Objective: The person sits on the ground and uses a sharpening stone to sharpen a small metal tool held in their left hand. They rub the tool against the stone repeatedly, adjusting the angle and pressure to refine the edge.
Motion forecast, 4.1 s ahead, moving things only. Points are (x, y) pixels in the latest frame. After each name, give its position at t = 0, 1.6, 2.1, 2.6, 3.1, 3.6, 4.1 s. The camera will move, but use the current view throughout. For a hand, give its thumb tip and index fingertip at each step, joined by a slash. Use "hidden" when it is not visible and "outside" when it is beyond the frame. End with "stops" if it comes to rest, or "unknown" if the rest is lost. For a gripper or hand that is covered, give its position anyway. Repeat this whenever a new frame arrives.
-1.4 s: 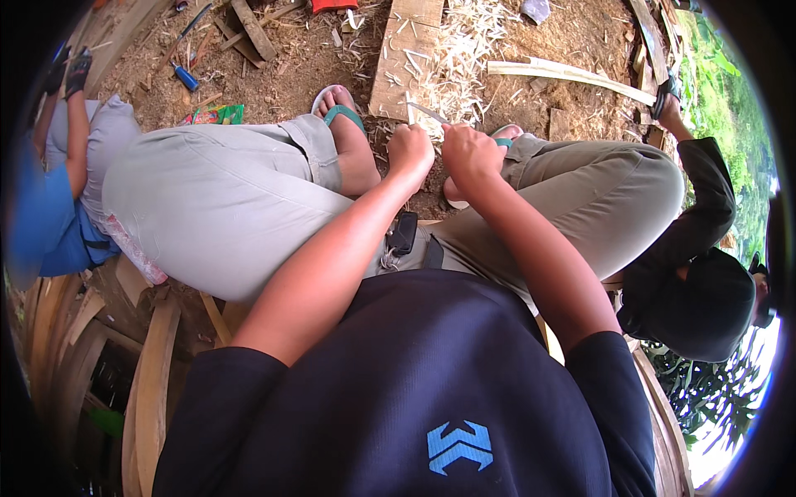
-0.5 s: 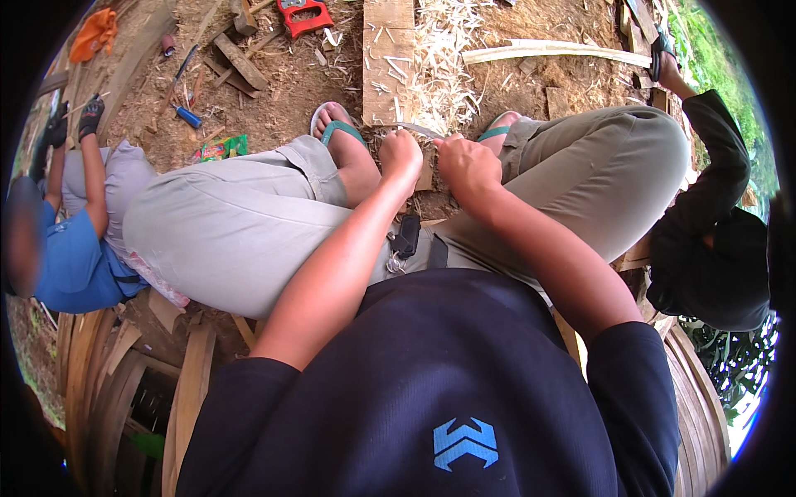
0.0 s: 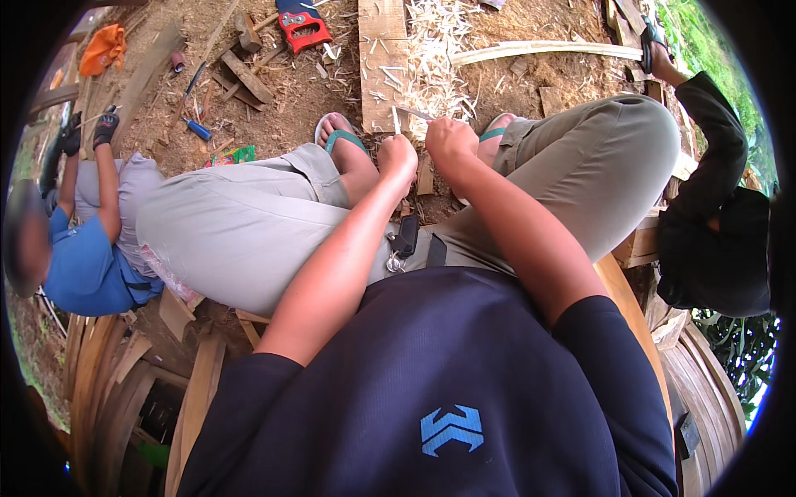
small metal knife: (417, 113) (422, 129) (425, 121) (423, 122) (424, 109) (429, 125) (427, 119)
left hand: (396, 138)/(409, 146) (411, 134)/(419, 143) stops
right hand: (429, 126)/(442, 141) (440, 147)/(459, 157) (438, 135)/(457, 146) (431, 132)/(450, 144) (435, 120)/(460, 133) (448, 130)/(475, 141) (438, 128)/(462, 142)

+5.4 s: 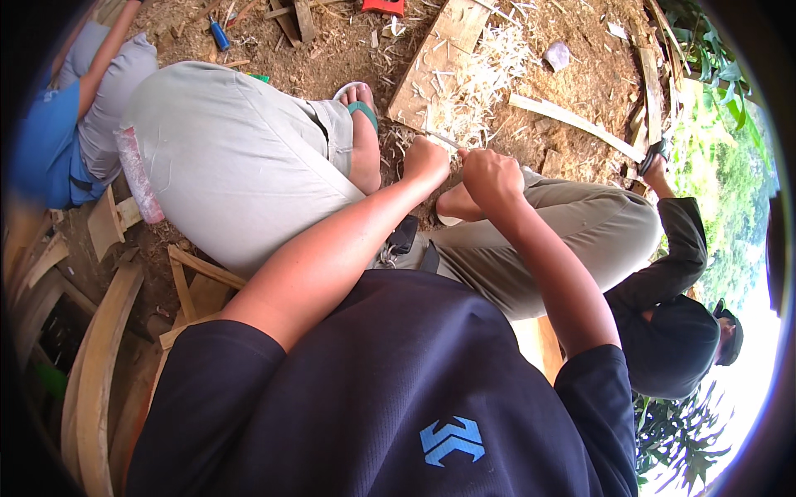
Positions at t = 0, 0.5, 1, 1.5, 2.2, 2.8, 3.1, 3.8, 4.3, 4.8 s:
small metal knife: (445, 140) (439, 137) (446, 135) (439, 139) (449, 117) (460, 83) (476, 72) (486, 63) (439, 109) (442, 142)
thin bamboo stick: (428, 127) (424, 129) (421, 126) (417, 125) (426, 115) (438, 103) (437, 112) (447, 100) (414, 103) (414, 110)
left hand: (436, 143)/(427, 149) (432, 145)/(427, 150) (420, 139)/(421, 148) (413, 141)/(415, 146) (423, 134)/(430, 139) (424, 120)/(443, 126) (425, 123)/(444, 127) (426, 124)/(437, 137) (406, 131)/(412, 141) (412, 134)/(415, 142)
right hand: (457, 155)/(478, 174) (454, 148)/(468, 163) (458, 153)/(475, 171) (448, 161)/(462, 175) (462, 133)/(470, 151) (469, 102)/(467, 126) (459, 93)/(453, 115) (464, 85)/(460, 96) (452, 127)/(463, 141) (459, 162)/(469, 181)

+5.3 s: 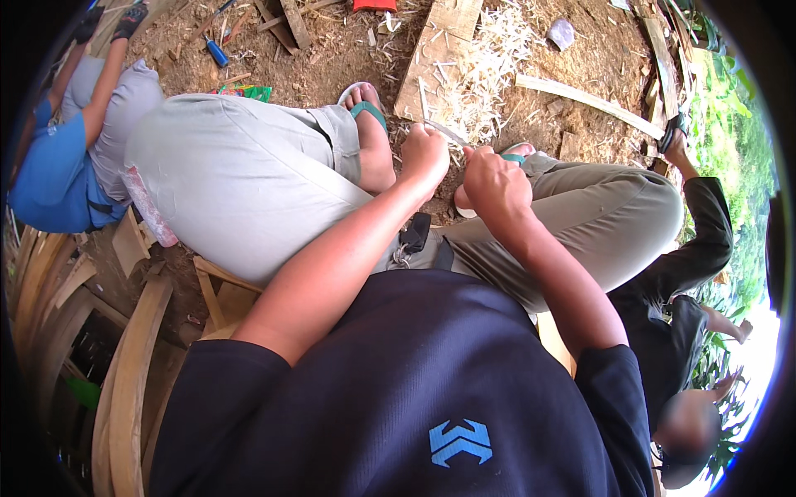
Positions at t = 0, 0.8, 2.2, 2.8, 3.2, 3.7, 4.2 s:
small metal knife: (449, 134) (446, 124) (472, 131) (463, 131) (462, 121) (463, 133) (457, 112)
thin bamboo stick: (424, 104) (424, 111) (439, 121) stops
left hand: (429, 130)/(431, 134) (430, 132)/(436, 140) (450, 133)/(456, 147) (449, 137)/(449, 144) (451, 135)/(454, 148) stops
right hand: (470, 152)/(484, 172) (463, 146)/(477, 160) (491, 142)/(509, 158) (483, 143)/(501, 161) (475, 132)/(488, 146) (484, 143)/(503, 160) (477, 123)/(493, 141)

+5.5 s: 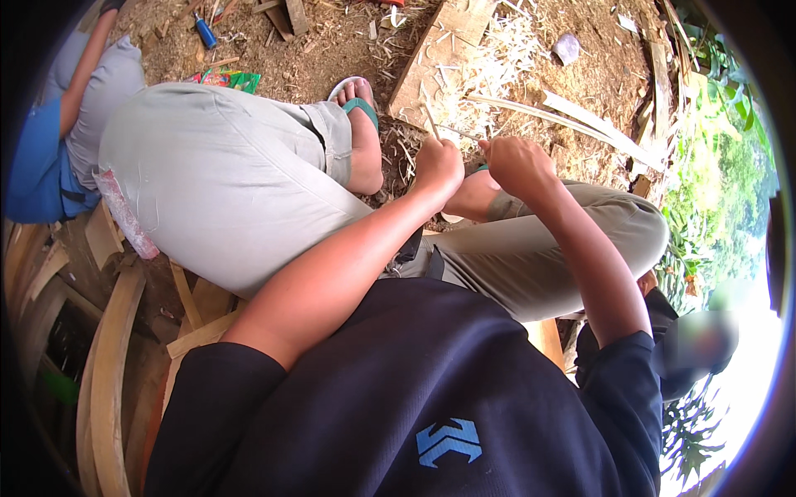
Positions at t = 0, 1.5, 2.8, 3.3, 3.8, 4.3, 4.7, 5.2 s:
small metal knife: (463, 134) (434, 121) (447, 122) (439, 118) (442, 108) (455, 144) (448, 126) (454, 135)
right hand: (483, 143)/(499, 164) (451, 145)/(456, 153) (469, 144)/(471, 148) (461, 146)/(463, 149) (464, 135)/(465, 131) (472, 160)/(488, 173) (461, 143)/(471, 157) (472, 150)/(485, 166)

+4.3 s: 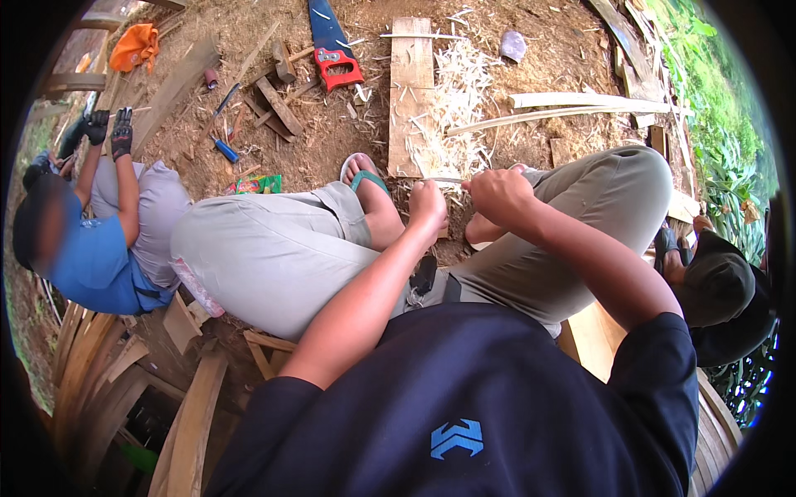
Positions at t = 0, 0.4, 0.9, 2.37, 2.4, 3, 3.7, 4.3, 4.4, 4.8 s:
small metal knife: (446, 180) (441, 167) (446, 173) (455, 162) (454, 162) (444, 179) (436, 166) (436, 172) stops
left hand: (430, 184)/(438, 192) (432, 186)/(440, 193) (435, 182)/(444, 192) (449, 177)/(450, 187) (449, 178)/(449, 188) (432, 188)/(435, 194) (434, 187)/(434, 191) (430, 190)/(436, 193) stops
right hand: (465, 188)/(487, 194) (457, 177)/(472, 186) (464, 179)/(484, 188) (472, 162)/(499, 174) (471, 161)/(499, 172) (463, 178)/(491, 189) (455, 180)/(468, 187) (453, 176)/(475, 187) (455, 179)/(472, 189) (462, 197)/(467, 197)

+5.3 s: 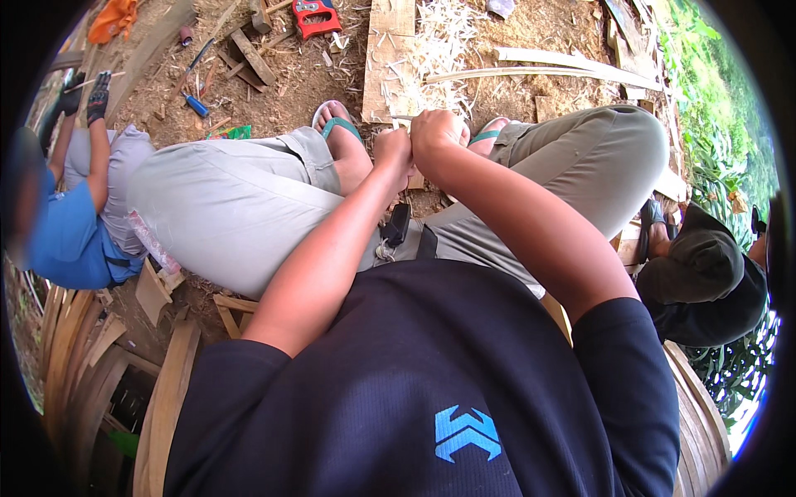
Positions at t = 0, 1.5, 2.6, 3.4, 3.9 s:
small metal knife: (402, 118) (415, 106) (413, 113) (429, 120) (431, 109)
left hand: (405, 139)/(411, 140) (406, 133)/(418, 141) (410, 136)/(412, 147) (427, 132)/(432, 142) (438, 125)/(434, 137)
right hand: (439, 161)/(441, 147) (434, 111)/(453, 122) (445, 134)/(447, 130) (448, 125)/(473, 130) (446, 114)/(473, 125)

